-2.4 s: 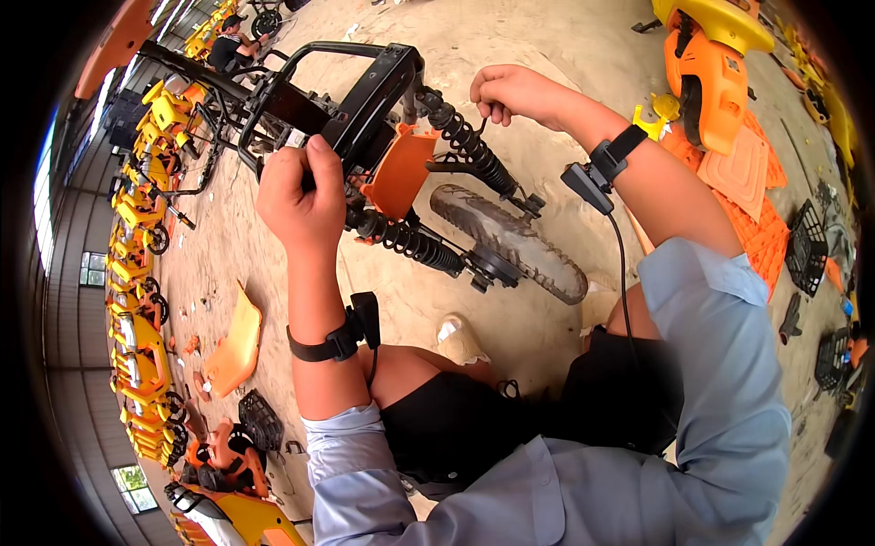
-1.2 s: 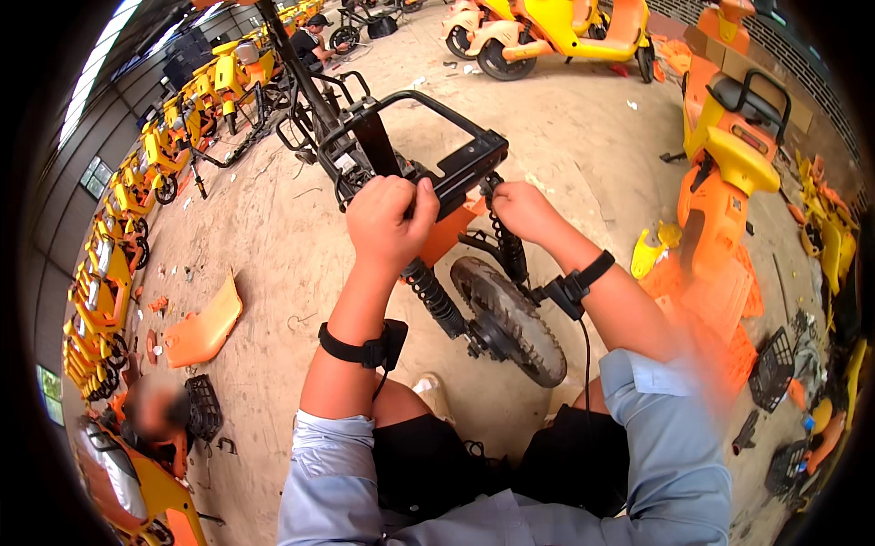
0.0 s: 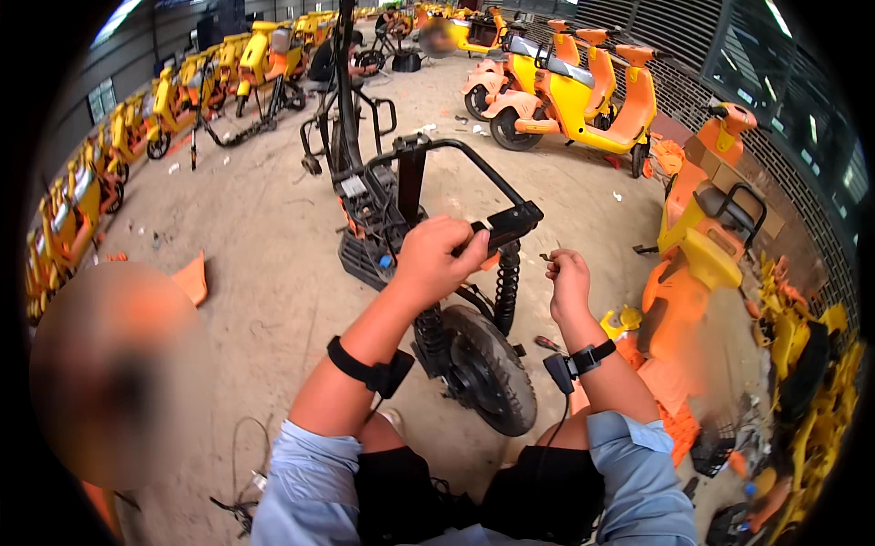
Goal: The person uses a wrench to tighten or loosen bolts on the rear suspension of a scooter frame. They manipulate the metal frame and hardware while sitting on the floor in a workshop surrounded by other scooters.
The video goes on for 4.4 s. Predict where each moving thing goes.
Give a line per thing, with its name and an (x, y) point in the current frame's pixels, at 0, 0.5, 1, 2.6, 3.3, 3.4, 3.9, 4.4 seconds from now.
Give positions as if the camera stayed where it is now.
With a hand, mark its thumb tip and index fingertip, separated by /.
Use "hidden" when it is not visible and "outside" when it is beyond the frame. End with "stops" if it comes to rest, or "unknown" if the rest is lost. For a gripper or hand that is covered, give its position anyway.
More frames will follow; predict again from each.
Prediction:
dark metal ring wrench: (552, 257) (531, 249) (536, 283) (531, 337) (522, 297) (510, 314) (504, 304) (503, 295)
left hand: (484, 235)/(462, 248) (439, 217)/(425, 242) (440, 192)/(430, 224) (463, 210)/(442, 235) (475, 259)/(463, 282) (491, 285)/(483, 292) (481, 319)/(472, 309) (479, 310)/(466, 304)
right hand: (557, 256)/(552, 250) (525, 288)/(516, 272) (539, 308)/(530, 299) (530, 322)/(526, 326) (549, 281)/(535, 288) (532, 296)/(521, 302) (530, 277)/(516, 287) (539, 268)/(522, 282)

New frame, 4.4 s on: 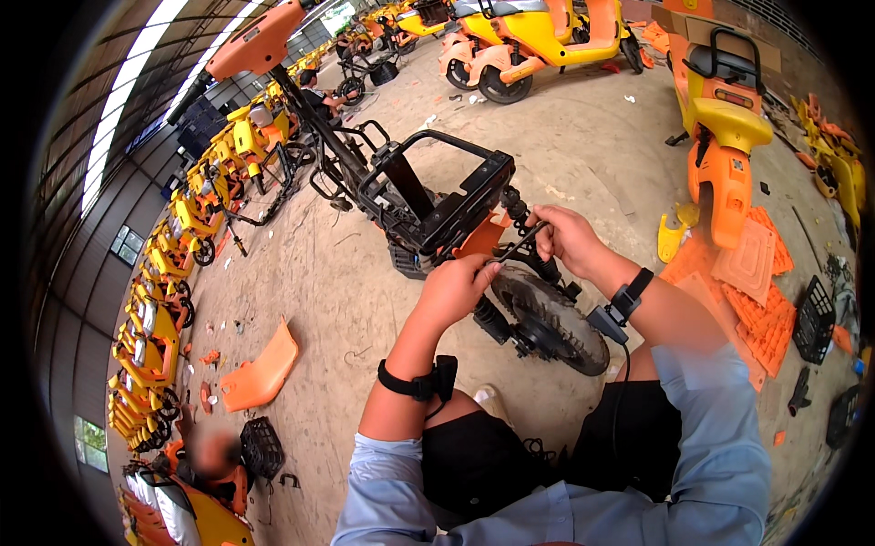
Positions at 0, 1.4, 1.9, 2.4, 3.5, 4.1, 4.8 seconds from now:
dark metal ring wrench: (517, 244) (503, 253) (492, 265) (512, 257) (510, 246) (483, 200) (466, 217)
left hand: (497, 267)/(489, 266) (492, 266)/(482, 280) (480, 278)/(471, 288) (497, 268)/(483, 282) (495, 260)/(486, 274) (460, 221)/(455, 217) (436, 230)/(422, 202)

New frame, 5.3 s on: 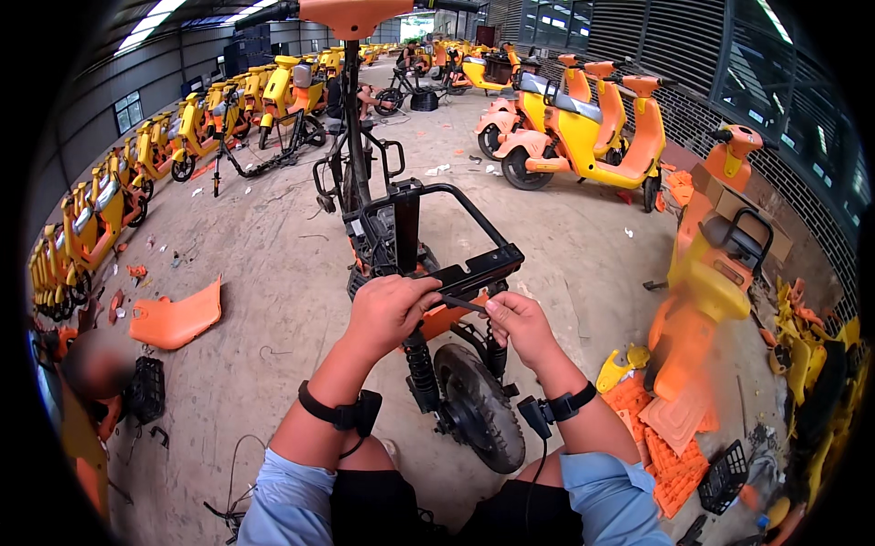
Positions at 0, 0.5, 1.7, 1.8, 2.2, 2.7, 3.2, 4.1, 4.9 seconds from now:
dark metal ring wrench: (466, 303) (457, 301) (530, 258) (534, 257) (526, 265) (503, 274) (499, 278) (496, 297) (479, 284)
small black latch part with bolt: hidden hidden (352, 282) (354, 283) (366, 293) hidden hidden hidden hidden
left hand: (438, 298)/(435, 284) (422, 290)/(419, 277) (340, 262)/(354, 264) (344, 262)/(355, 267) (364, 265)/(370, 276) (368, 266)/(375, 279) stops
right hand: (488, 301)/(482, 312) (483, 304)/(475, 319) (531, 281)/(522, 285) (532, 281)/(525, 284) (530, 289)/(525, 292) (514, 296)/(510, 300) (510, 300)/(506, 305) (495, 316)/(488, 329) (485, 305)/(479, 319)

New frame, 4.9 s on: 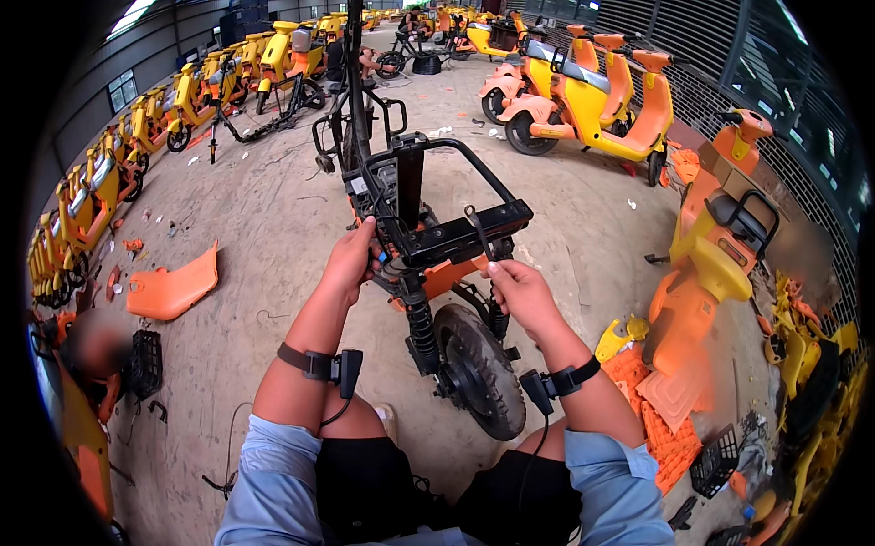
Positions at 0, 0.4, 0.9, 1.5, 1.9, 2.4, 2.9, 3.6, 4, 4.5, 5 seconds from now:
dark metal ring wrench: (484, 242) (467, 248) (478, 261) (479, 239) (489, 268) (483, 245) (517, 243) (482, 240) (476, 248) (482, 335) (479, 306)
right hand: (490, 263)/(483, 278) (473, 271)/(467, 287) (483, 279)/(476, 297) (487, 262)/(478, 280) (496, 279)/(489, 293) (486, 267)/(476, 286) (518, 259)/(507, 276) (491, 260)/(479, 273) (490, 266)/(481, 276) (507, 320)/(507, 317) (628, 310)/(618, 312)

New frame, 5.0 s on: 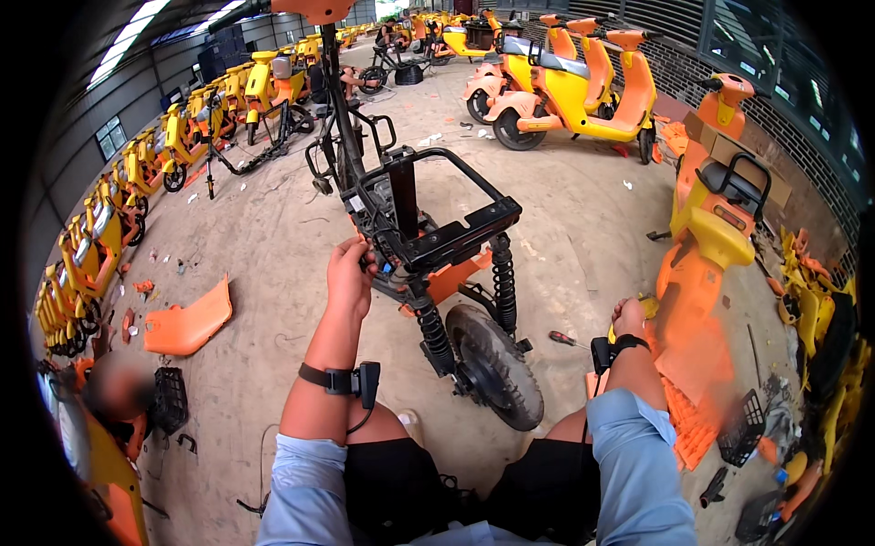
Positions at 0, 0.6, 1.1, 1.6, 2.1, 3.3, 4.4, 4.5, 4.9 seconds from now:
dark metal ring wrench: (479, 303) (471, 267) (450, 282) (466, 257) (463, 276) (461, 293) (449, 293) (449, 292) (456, 282)
small black latch part with bolt: (364, 261) (355, 249) (382, 261) (400, 269) (405, 267) (446, 284) (412, 275) stops
left hand: (362, 243)/(361, 236) (339, 225)/(357, 227) (363, 225)/(389, 244) (387, 235)/(409, 248) (397, 240)/(416, 250) (436, 265)/(447, 279) (437, 267)/(432, 266) stops
right hand: (630, 289)/(620, 292) (490, 273)/(494, 271) (471, 288)/(474, 290) (482, 271)/(472, 282) (461, 291)/(451, 289) (468, 297)/(470, 319) (459, 294)/(442, 314) (460, 294)/(441, 311) (463, 293)/(453, 272)

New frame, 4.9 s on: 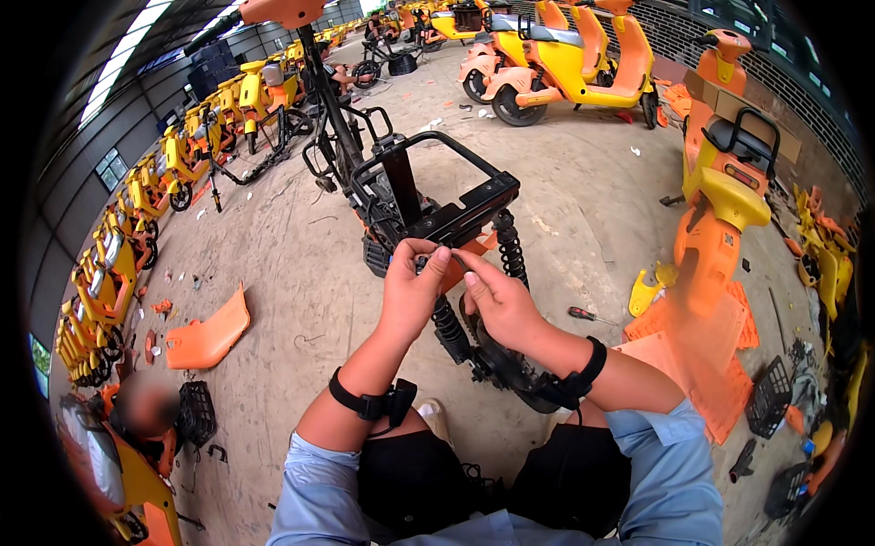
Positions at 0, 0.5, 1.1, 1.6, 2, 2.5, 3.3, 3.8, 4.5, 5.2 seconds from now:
dark metal ring wrench: (461, 265) (462, 267) (464, 277) (527, 263) (569, 253) (604, 245) hidden hidden hidden hidden
small black latch part with bolt: (421, 262) (419, 265) hidden hidden hidden hidden (446, 266) (440, 262) (436, 259) (398, 234)
left hand: (446, 251)/(438, 252) (439, 249)/(441, 263) (452, 256)/(458, 290) (450, 256)/(463, 282) (458, 254)/(476, 290) (382, 240)/(405, 273) (436, 257)/(451, 280) (437, 263)/(442, 276) (425, 252)/(436, 268) (408, 233)/(405, 225)
right hand: (468, 276)/(457, 254) (469, 279)/(457, 253) (471, 287)/(462, 261) (461, 290)/(455, 258) (471, 276)/(463, 255) (612, 202)/(602, 199) (461, 273)/(450, 257) (453, 268)/(445, 250) (457, 281)/(445, 242) (443, 228)/(416, 214)

